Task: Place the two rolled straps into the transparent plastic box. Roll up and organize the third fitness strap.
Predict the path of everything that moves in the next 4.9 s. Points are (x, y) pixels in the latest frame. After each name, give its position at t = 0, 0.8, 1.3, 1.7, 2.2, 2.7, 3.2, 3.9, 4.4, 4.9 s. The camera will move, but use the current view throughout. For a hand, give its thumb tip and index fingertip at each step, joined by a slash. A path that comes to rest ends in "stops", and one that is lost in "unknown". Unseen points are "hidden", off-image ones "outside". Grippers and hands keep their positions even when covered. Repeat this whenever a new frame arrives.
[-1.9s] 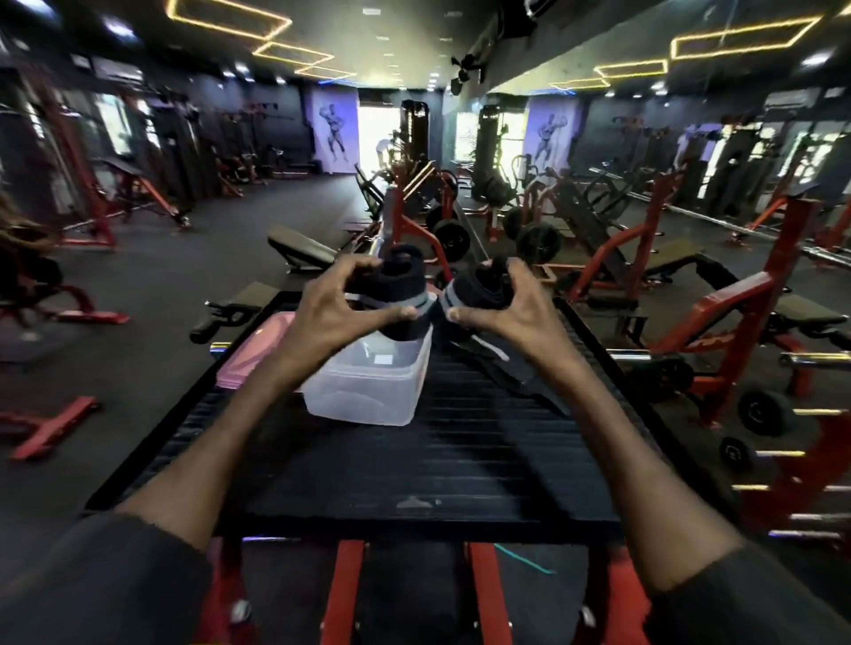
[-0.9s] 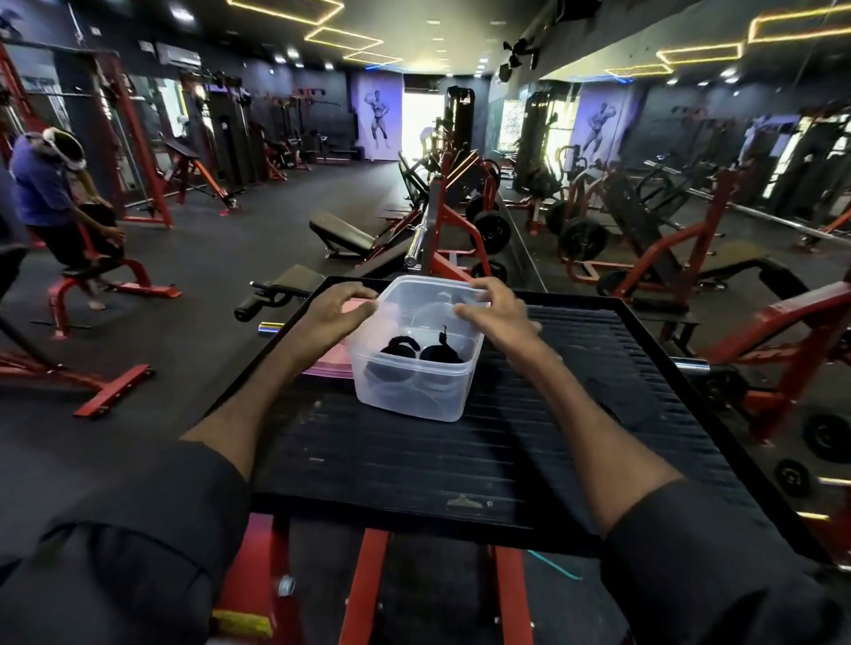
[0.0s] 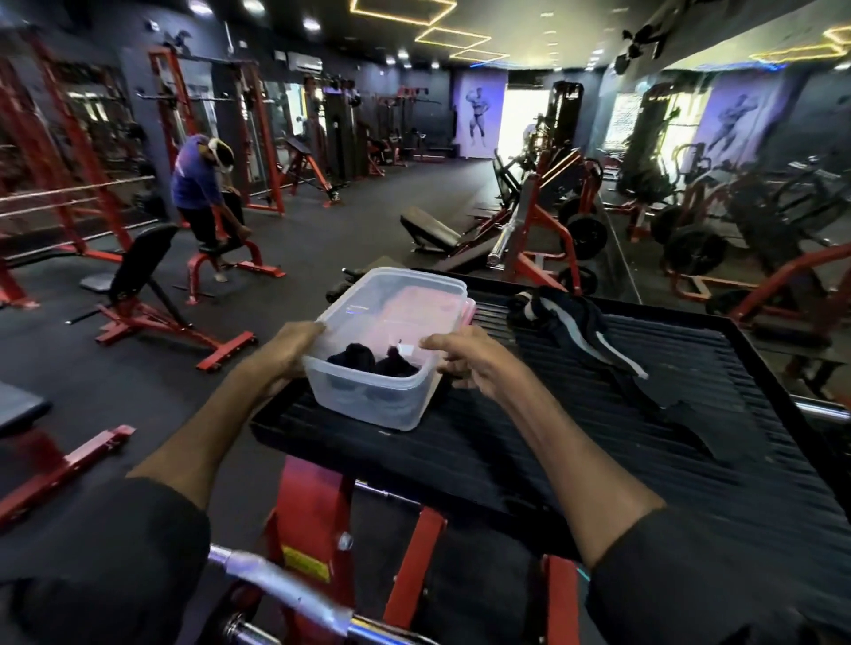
transparent plastic box: (388, 346) (371, 341) stops
long black strap with grey stripe: (598, 339) (612, 339) (570, 322) (576, 325) (614, 290) (651, 221) (634, 332) (601, 422) (591, 418) (592, 420)
left hand: (326, 322)/(339, 335) (558, 348)/(572, 349) (549, 370)/(562, 370) (547, 363)/(558, 361) (606, 350)/(594, 333) (611, 303)/(604, 312) (610, 339)/(578, 374) (609, 383)/(615, 350) (593, 357)/(591, 345) (598, 356)/(592, 357)
right hand: (421, 341)/(435, 341) (640, 377)/(628, 366) (555, 302)/(553, 277) (561, 307)/(553, 305) (637, 233)/(624, 243) (703, 131)/(682, 142) (660, 226)/(644, 225) (636, 362)/(626, 356) (623, 347)/(619, 325) (615, 358)/(611, 342)

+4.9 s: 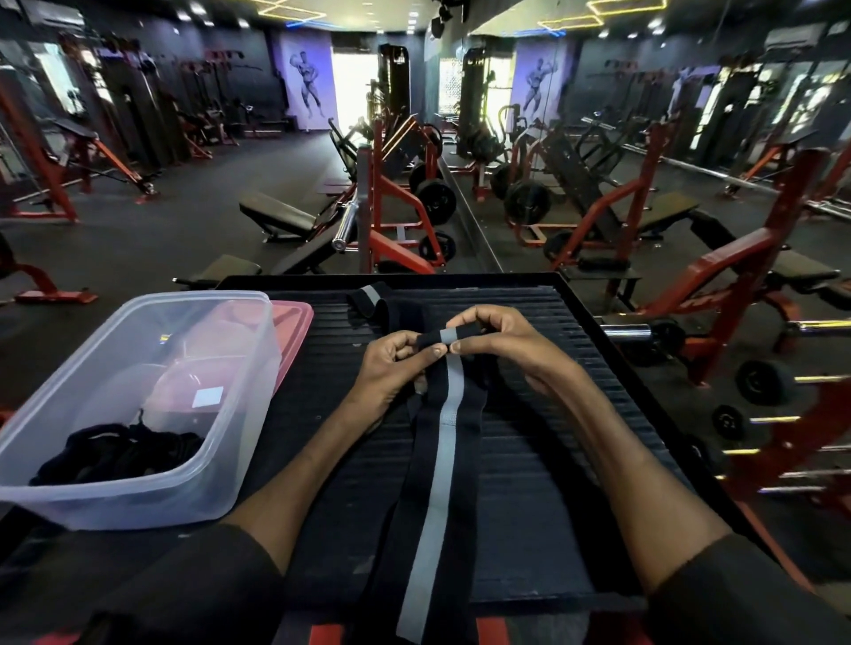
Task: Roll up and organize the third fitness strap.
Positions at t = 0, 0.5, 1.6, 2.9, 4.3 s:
left hand: (439, 352)/(435, 353) (447, 351)/(445, 331) (450, 376)/(448, 358) (444, 378)/(440, 350) (439, 373)/(442, 351)
right hand: (456, 352)/(450, 333) (463, 348)/(461, 332) (457, 375)/(452, 352) (460, 347)/(452, 360) (457, 373)/(453, 354)

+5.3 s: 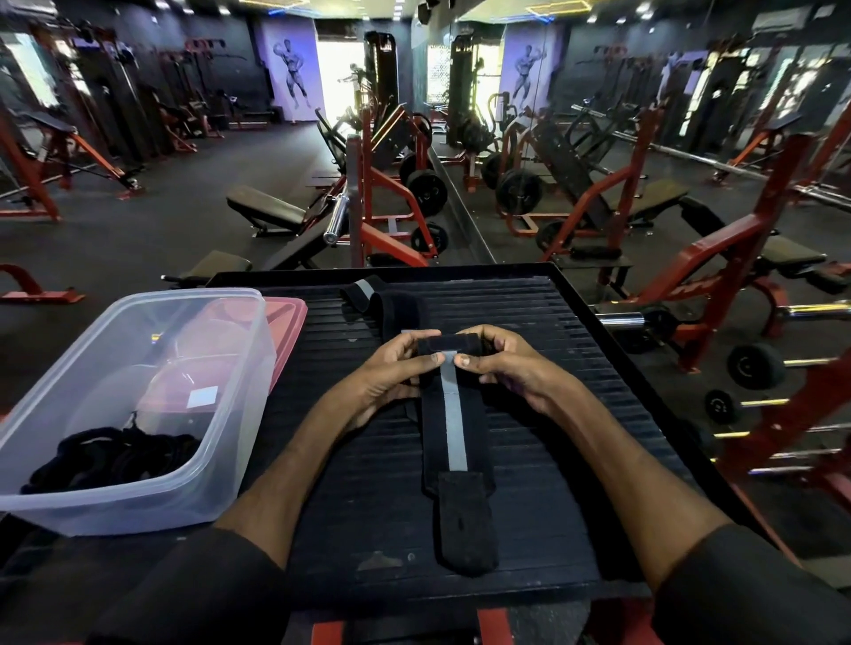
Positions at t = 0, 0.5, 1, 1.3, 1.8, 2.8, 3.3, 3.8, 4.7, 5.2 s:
long black strap with grey stripe: (453, 412) (452, 400) (454, 385) (453, 380) (450, 382) (454, 372) (441, 353) (451, 359) (451, 343) (518, 351)
left hand: (443, 361)/(444, 339) (448, 378)/(442, 343) (441, 370)/(441, 347) (447, 390)/(442, 358) (448, 383)/(441, 341) (443, 383)/(442, 343) (447, 373)/(439, 346) (455, 384)/(440, 342) (459, 373)/(442, 323) (418, 337)/(428, 330)
right hand: (455, 365)/(452, 345) (456, 346)/(446, 342) (459, 382)/(456, 349) (464, 396)/(454, 355) (453, 369)/(451, 353) (456, 356)/(451, 350) (454, 385)/(453, 339) (458, 380)/(445, 349) (453, 353)/(446, 342) (493, 364)/(529, 343)

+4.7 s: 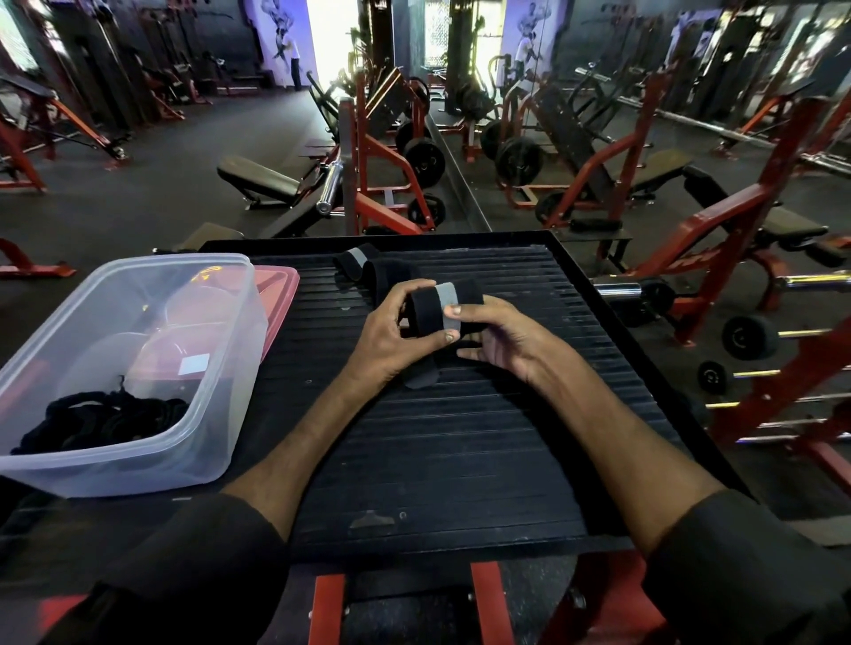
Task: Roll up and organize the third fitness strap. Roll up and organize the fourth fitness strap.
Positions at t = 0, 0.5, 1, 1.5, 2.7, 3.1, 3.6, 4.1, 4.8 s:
long black strap with grey stripe: (444, 309) (512, 317) stops
long black strap with grey stripe: (380, 275) (380, 275) (380, 275) (372, 296) (387, 264) (381, 173) (365, 306) (431, 378) (424, 340)
left hand: (452, 338)/(435, 289) (411, 303)/(421, 296) (375, 289)/(387, 281) (347, 299)/(350, 290) (331, 183)/(365, 187) (358, 81)/(384, 80) (414, 213)/(415, 240) (391, 332)/(387, 328) (427, 342)/(425, 330)
right hand: (446, 318)/(439, 308) (486, 330)/(524, 310) (406, 271)/(402, 270) (382, 286)/(390, 277) (423, 325)/(443, 233) (342, 316)/(381, 229) (418, 370)/(390, 329) (474, 412)/(464, 356) (408, 252)/(410, 224)

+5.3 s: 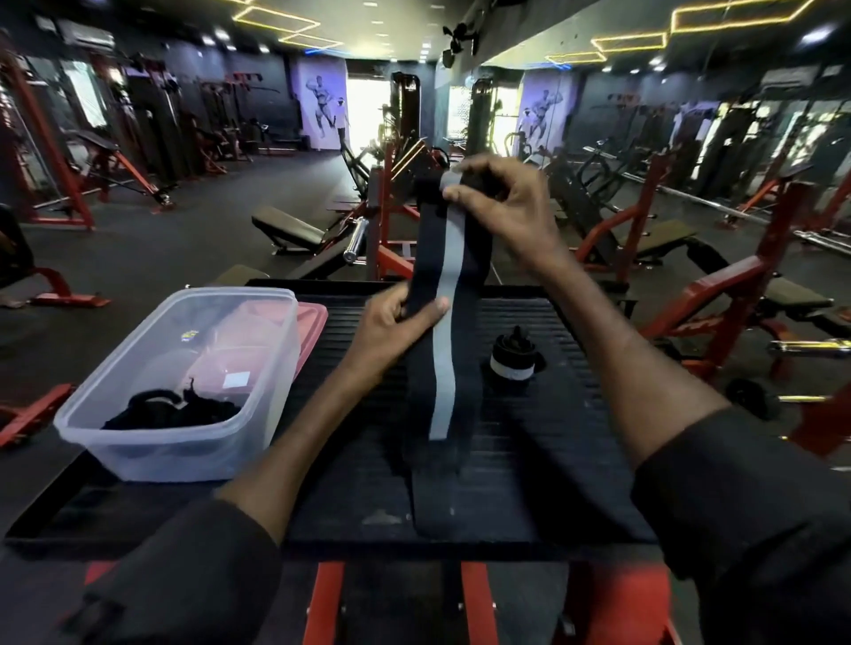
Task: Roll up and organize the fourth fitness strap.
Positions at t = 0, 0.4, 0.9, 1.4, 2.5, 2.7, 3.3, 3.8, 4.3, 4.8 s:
long black strap with grey stripe: (445, 319) (453, 373) (451, 436) (448, 447) (444, 450) (446, 447) (437, 428) stops
left hand: (444, 301)/(444, 304) (441, 329)/(448, 334) (405, 338)/(405, 336) (428, 370)/(429, 358) (430, 373)/(434, 370) (430, 376)/(432, 370) (424, 370)/(419, 344) (422, 370)/(422, 354) (425, 383)/(423, 360) (423, 387)/(423, 366)
right hand: (453, 187)/(461, 168) (441, 203)/(444, 187) (445, 344)/(439, 341) (436, 351)/(431, 360) (433, 376)/(429, 364) (436, 377)/(430, 358) (443, 340)/(436, 328) (435, 359)/(431, 351) (436, 361)/(428, 342) (437, 365)/(432, 365)

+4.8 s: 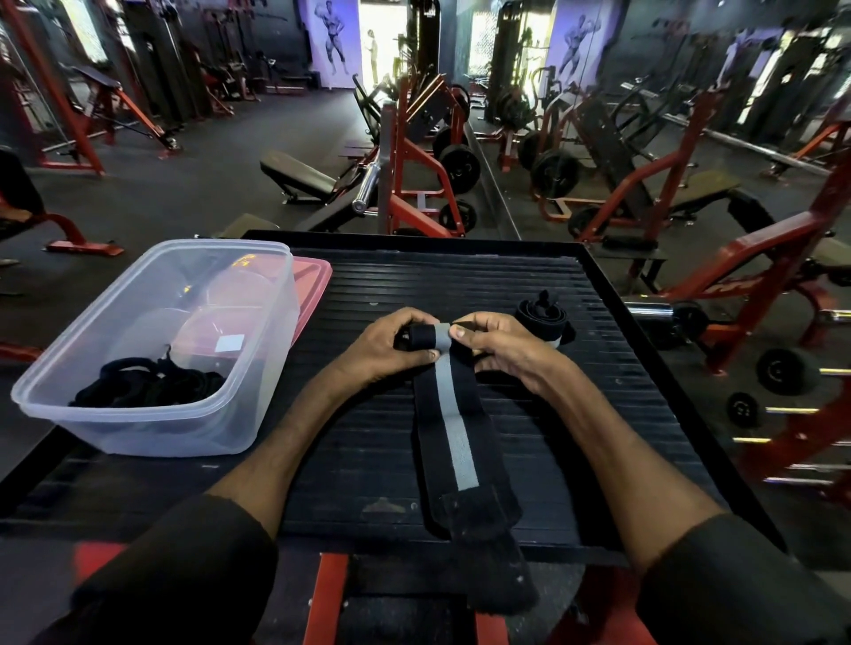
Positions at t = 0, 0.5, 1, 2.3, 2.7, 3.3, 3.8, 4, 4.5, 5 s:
long black strap with grey stripe: (451, 399) (459, 406) (458, 399) (446, 380) (447, 375) (447, 354) (441, 352) (444, 352) (441, 328) (439, 328)
left hand: (434, 357)/(435, 334) (436, 369)/(438, 346) (439, 364)/(436, 329) (436, 357)/(436, 324) (446, 373)/(436, 333) (439, 348)/(434, 321) (441, 379)/(432, 340) (444, 378)/(440, 334) (437, 355)/(431, 312) (445, 352)/(433, 320)
right hand: (450, 334)/(445, 333) (462, 375)/(449, 343) (453, 337)/(446, 332) (449, 323)/(449, 322) (454, 342)/(448, 314) (447, 353)/(446, 320) (457, 378)/(444, 335) (462, 337)/(452, 313) (454, 313)/(451, 318) (453, 349)/(454, 309)

